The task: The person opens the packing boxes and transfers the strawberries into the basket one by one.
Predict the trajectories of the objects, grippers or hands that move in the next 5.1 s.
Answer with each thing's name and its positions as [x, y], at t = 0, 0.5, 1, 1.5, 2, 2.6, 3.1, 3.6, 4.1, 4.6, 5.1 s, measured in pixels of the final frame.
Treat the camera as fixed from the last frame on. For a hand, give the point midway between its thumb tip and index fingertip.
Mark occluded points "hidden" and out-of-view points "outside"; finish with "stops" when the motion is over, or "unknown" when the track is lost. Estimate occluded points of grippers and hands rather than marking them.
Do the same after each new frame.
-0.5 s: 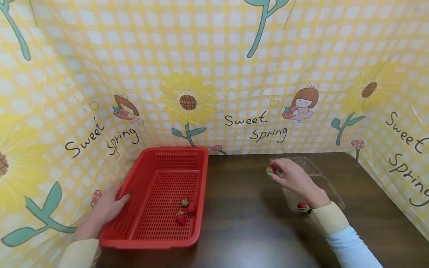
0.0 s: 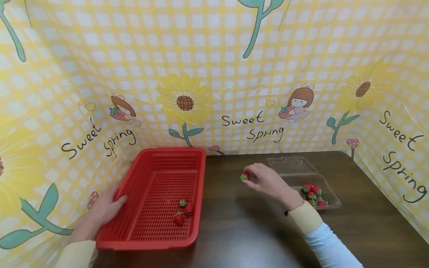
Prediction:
red strawberry with green leaves: [245, 176] [213, 183] [188, 189] [169, 204] [162, 219] [165, 225] stops
right hand: [236, 177] [203, 184] [178, 189] [163, 204] [156, 217] [159, 217] [165, 201] [187, 185] [216, 177] [249, 177] [276, 179]

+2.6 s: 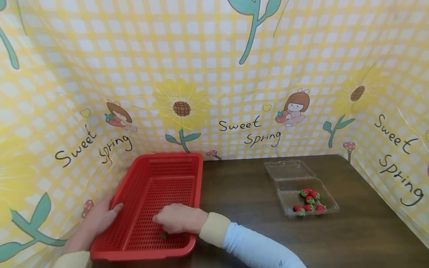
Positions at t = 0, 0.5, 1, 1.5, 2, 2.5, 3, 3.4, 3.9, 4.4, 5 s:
red strawberry with green leaves: [310, 199] [310, 199] [310, 199] [310, 199] [310, 199] hidden hidden hidden [304, 200] [303, 193] [282, 174]
right hand: [156, 225] [162, 209] [184, 192] [213, 183] [247, 183] [274, 184] [291, 188] [292, 196] [295, 199] [294, 191] [268, 174]

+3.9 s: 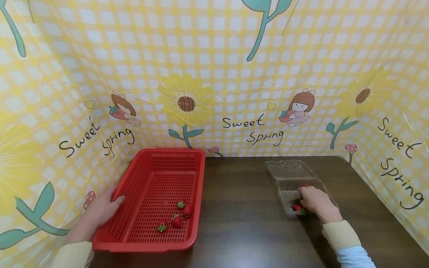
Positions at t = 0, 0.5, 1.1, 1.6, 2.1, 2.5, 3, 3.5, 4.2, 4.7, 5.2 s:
red strawberry with green leaves: [305, 199] [304, 192] [284, 173] [251, 167] [211, 166] [186, 182] [174, 188] [169, 194] [169, 203] [166, 214] [166, 214]
right hand: [295, 198] [295, 190] [270, 173] [237, 168] [198, 169] [175, 185] [163, 190] [160, 197] [163, 202] [161, 191] [177, 179]

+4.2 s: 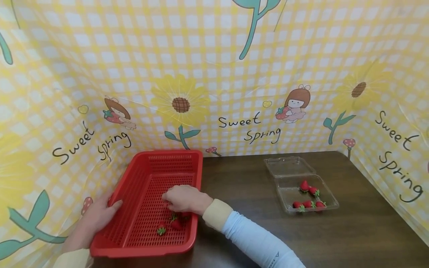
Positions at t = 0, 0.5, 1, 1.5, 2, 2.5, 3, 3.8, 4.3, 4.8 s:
red strawberry with green leaves: [168, 205] [166, 217] stops
right hand: [162, 205] [158, 194] [174, 182] [209, 172] [246, 167] [274, 171] [287, 175] [296, 180] [295, 187] [295, 187]

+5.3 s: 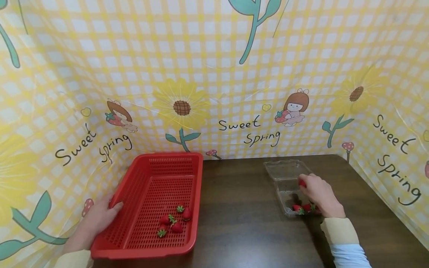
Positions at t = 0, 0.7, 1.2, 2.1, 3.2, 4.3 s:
red strawberry with green leaves: [303, 183] [278, 169] [236, 167] [186, 178] [175, 190] hidden
right hand: [292, 186] [266, 171] [227, 168] [178, 180] [167, 196] [180, 183]

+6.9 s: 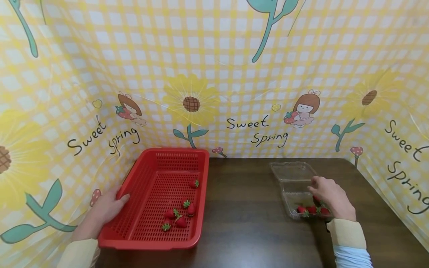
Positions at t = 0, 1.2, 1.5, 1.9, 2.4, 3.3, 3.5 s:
red strawberry with green leaves: [317, 198] [317, 198] [315, 198] [313, 198] [311, 198] [293, 176] [285, 176]
right hand: [302, 186] [307, 196] [305, 195] [302, 193] [301, 194] [284, 179] [275, 177]

